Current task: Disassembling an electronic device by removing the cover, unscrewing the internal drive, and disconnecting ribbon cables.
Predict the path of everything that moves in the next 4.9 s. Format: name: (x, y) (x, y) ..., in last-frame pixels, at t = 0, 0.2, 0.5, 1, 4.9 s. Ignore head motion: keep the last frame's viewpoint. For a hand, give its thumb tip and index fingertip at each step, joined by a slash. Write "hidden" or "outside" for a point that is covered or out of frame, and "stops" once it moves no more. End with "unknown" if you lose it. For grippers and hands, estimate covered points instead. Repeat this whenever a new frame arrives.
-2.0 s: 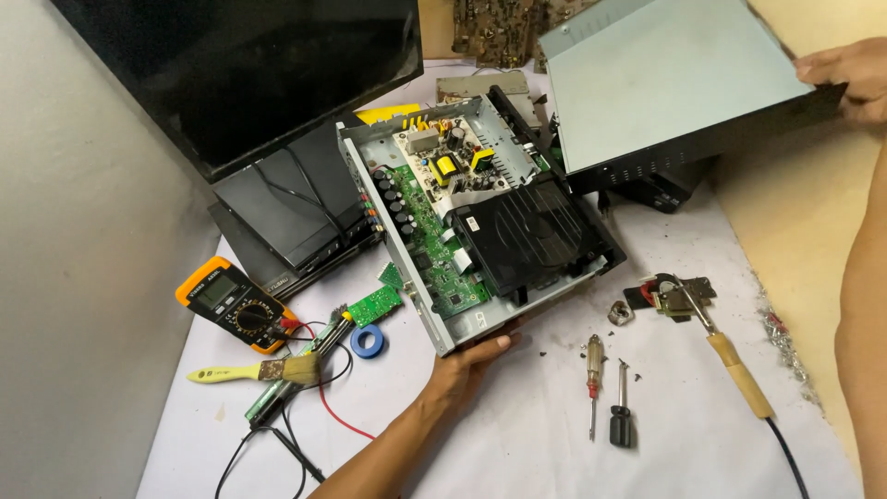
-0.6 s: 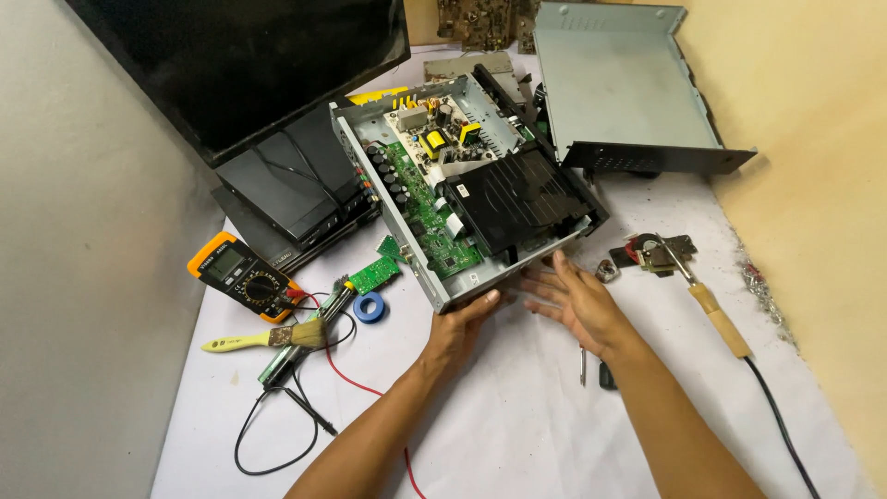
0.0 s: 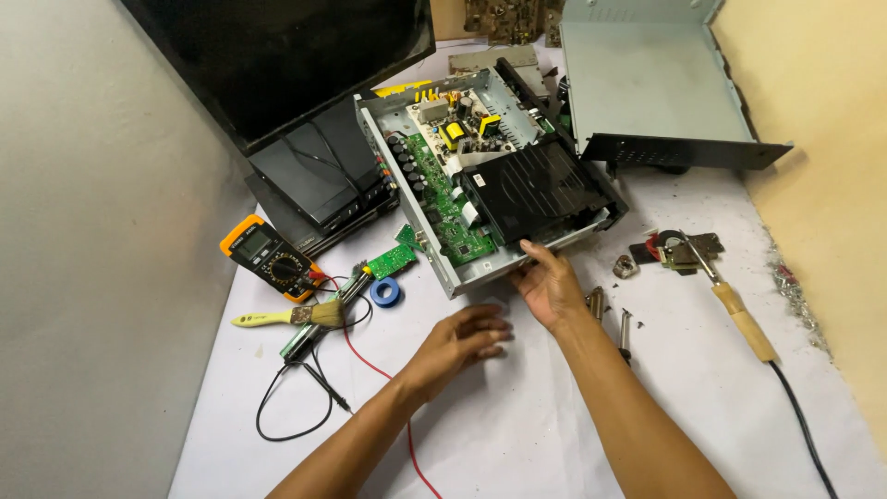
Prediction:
left hand: (507, 334)/(503, 307) (449, 349)/(458, 322) (406, 297)/(406, 265) (365, 227)/(381, 218) unknown
right hand: (524, 244)/(526, 237) (524, 250)/(528, 241) (523, 251)/(529, 239) (529, 266)/(536, 254) (481, 130)/(451, 122)

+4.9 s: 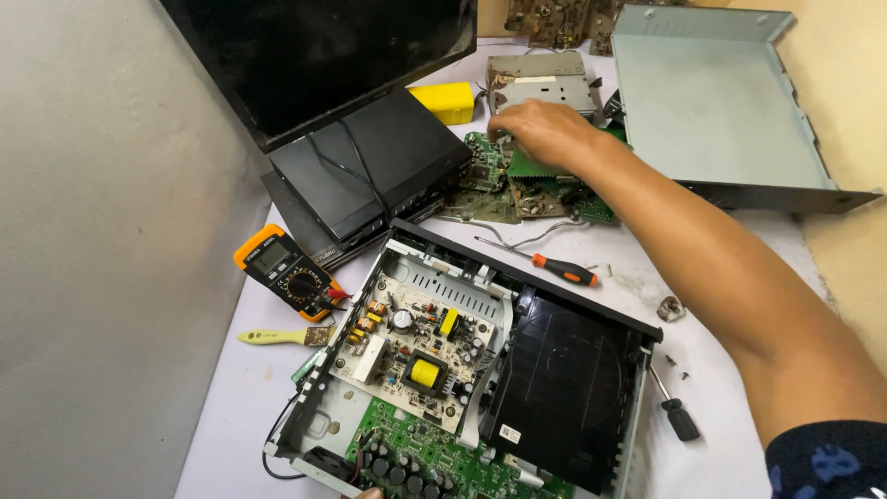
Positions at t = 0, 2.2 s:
orange and black screwdriver: (543, 262) (562, 222)
right hand: (523, 147)/(490, 136) (562, 222)/(572, 231)

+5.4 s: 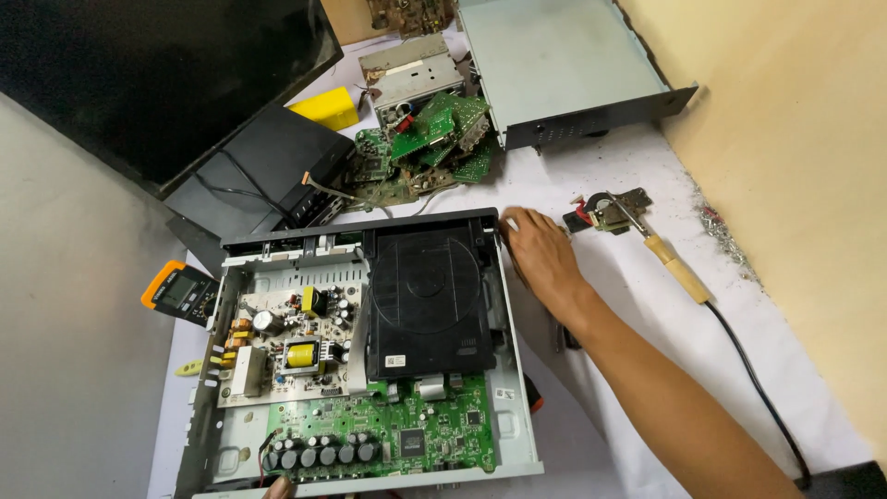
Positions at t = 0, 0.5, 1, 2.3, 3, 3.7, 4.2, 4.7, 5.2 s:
open DVD player chassis: hidden hidden (363, 345) (431, 297) (422, 302) (422, 302) (433, 292) (416, 287) (416, 288)
orange and black screwdriver: (532, 396) (532, 396) hidden (586, 328) (516, 300) (309, 315) (265, 317) hidden hidden
right hand: (513, 238)/(506, 232) (512, 207)/(503, 206) (545, 341)/(521, 323) (593, 355)/(583, 303) (525, 325)/(505, 283) (292, 340)/(295, 285) (339, 416)/(335, 396) (319, 408)/(328, 381) (316, 414)/(320, 384)

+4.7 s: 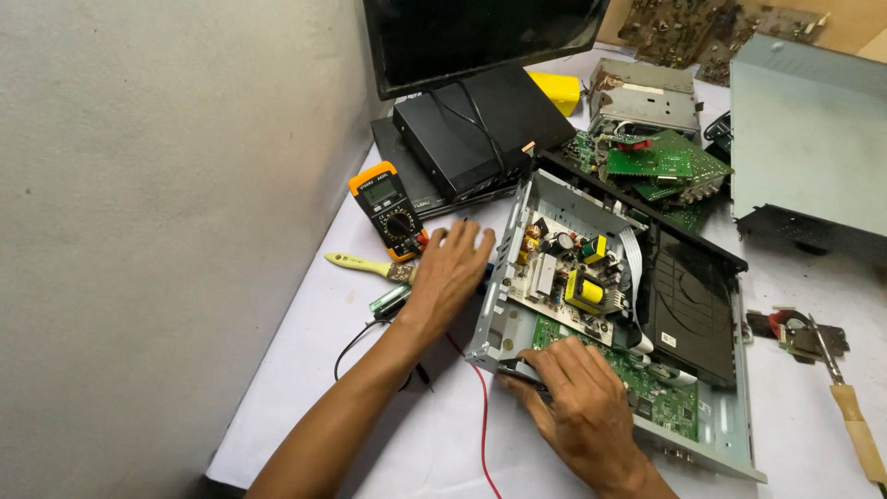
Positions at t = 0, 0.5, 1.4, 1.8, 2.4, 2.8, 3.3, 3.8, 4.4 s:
black-handled screwdriver: (755, 425) (755, 425) (755, 425) (755, 425) (755, 425) (755, 425) (751, 424) (755, 356) (761, 366)
small green circuit board: hidden (486, 228) (464, 217) hidden hidden hidden hidden hidden hidden
left hand: (463, 262)/(483, 233) (463, 268)/(488, 254) (480, 247)/(472, 246) (475, 230)/(492, 211) (598, 183)/(600, 189) (583, 298)/(588, 284) (574, 354)/(578, 338) (585, 435)/(590, 410) (602, 418)/(598, 403)
right hand: (504, 379)/(525, 359) (501, 383)/(520, 358) (482, 389)/(494, 372) (511, 427)/(512, 399) outside/(577, 480) (767, 473)/(773, 457) (754, 453)/(752, 426) (765, 368)/(757, 350) (778, 382)/(757, 359)

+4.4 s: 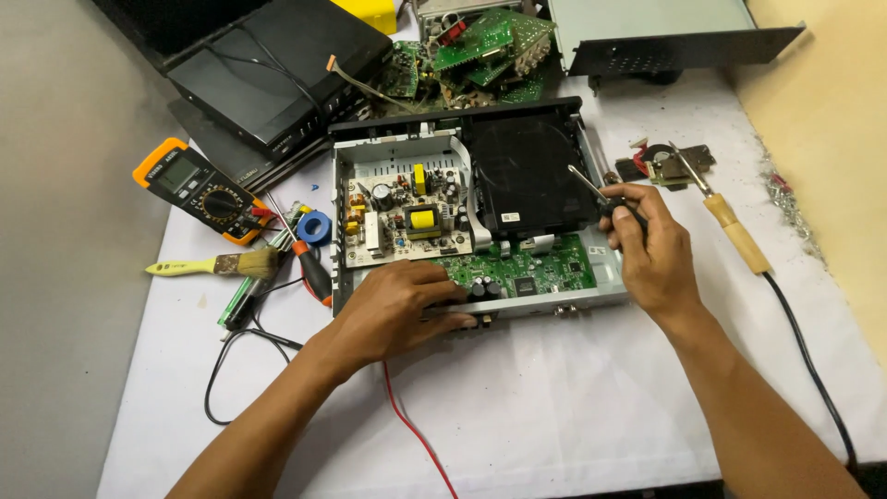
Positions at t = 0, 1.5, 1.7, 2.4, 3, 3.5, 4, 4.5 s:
black-handled screwdriver: (607, 201) (600, 207) (600, 209) (593, 213) (559, 203) (484, 134) (432, 118) (323, 145)
left hand: (466, 315)/(462, 302) (402, 333)/(398, 296) (401, 330)/(394, 299) (334, 199)/(335, 190) (343, 212)/(344, 185) (342, 213)/(353, 192) (344, 203)/(348, 186) (333, 183)/(338, 176)
right hand: (622, 210)/(603, 196) (610, 218)/(600, 198) (606, 219)/(603, 193) (596, 229)/(606, 204) (564, 199)/(571, 189) (471, 141)/(481, 138) (424, 124)/(433, 125) (315, 156)/(333, 141)

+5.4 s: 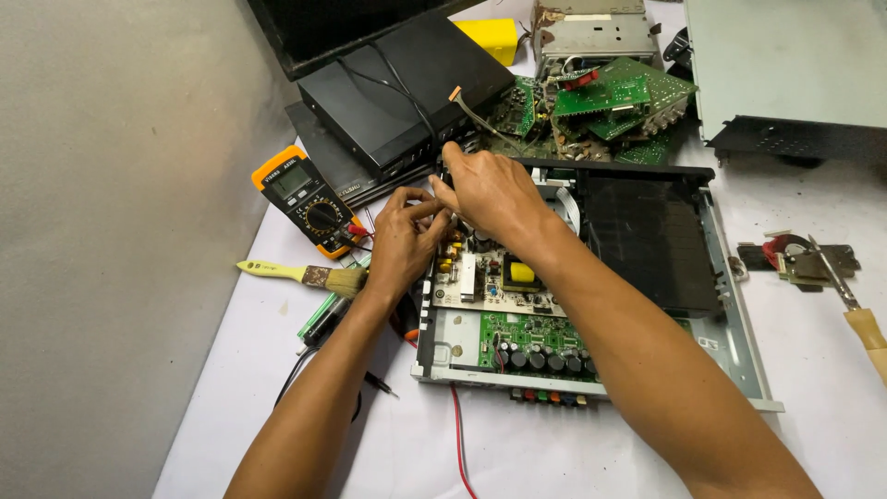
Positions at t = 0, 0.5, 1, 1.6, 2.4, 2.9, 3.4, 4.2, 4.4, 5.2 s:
black-handled screwdriver: (445, 177) (446, 178) (439, 188) (437, 187) (430, 174) (432, 179) (435, 179) (437, 184) (441, 196) (492, 163)
right hand: (431, 179)/(454, 171) (429, 179)/(456, 171) (420, 175)/(464, 188) (430, 182)/(457, 189) (427, 187)/(434, 179) (423, 187)/(446, 175) (443, 193)/(432, 163) (436, 186)/(434, 163) (450, 192)/(418, 161) (489, 161)/(476, 121)

